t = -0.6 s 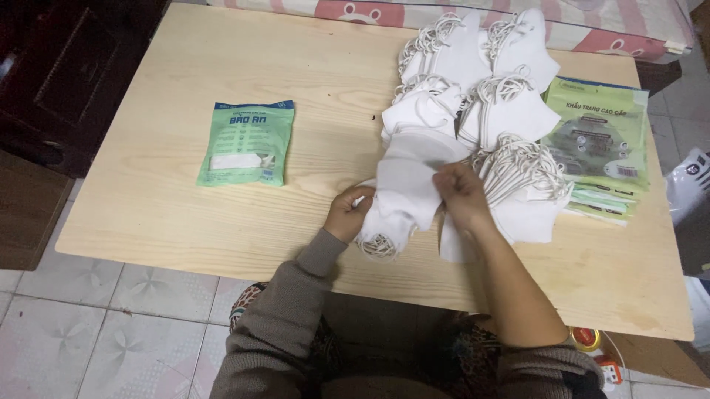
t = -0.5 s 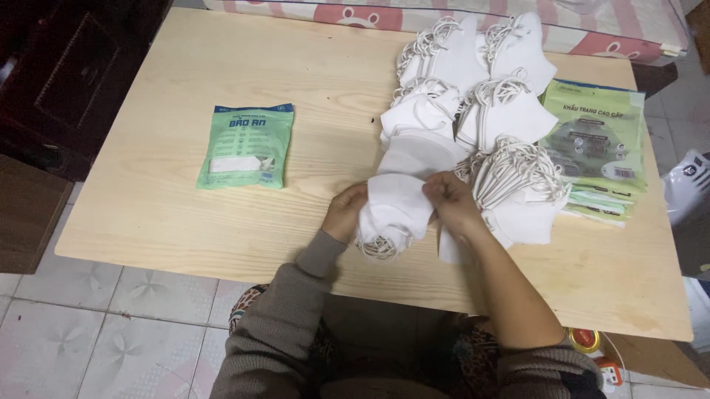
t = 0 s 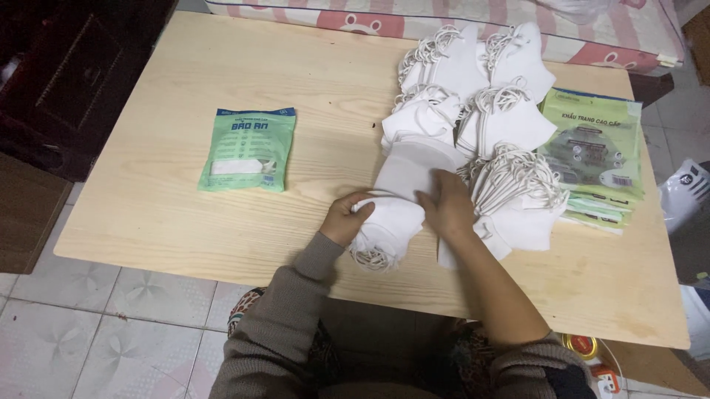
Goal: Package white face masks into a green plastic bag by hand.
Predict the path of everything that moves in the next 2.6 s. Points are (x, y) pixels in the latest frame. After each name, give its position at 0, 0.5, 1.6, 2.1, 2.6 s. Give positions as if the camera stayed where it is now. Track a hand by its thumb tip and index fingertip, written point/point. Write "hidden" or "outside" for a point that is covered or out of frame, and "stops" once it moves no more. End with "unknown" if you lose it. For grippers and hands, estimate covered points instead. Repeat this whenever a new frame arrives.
white folded face mask: (410, 173) (444, 161) (395, 213) (389, 213) hidden
white folded face mask: hidden hidden (417, 163) (434, 173) (389, 210)
right hand: (420, 194)/(435, 172) (484, 167)/(489, 161) (430, 180)/(447, 152) (465, 166)/(467, 162) (409, 190)/(410, 190)

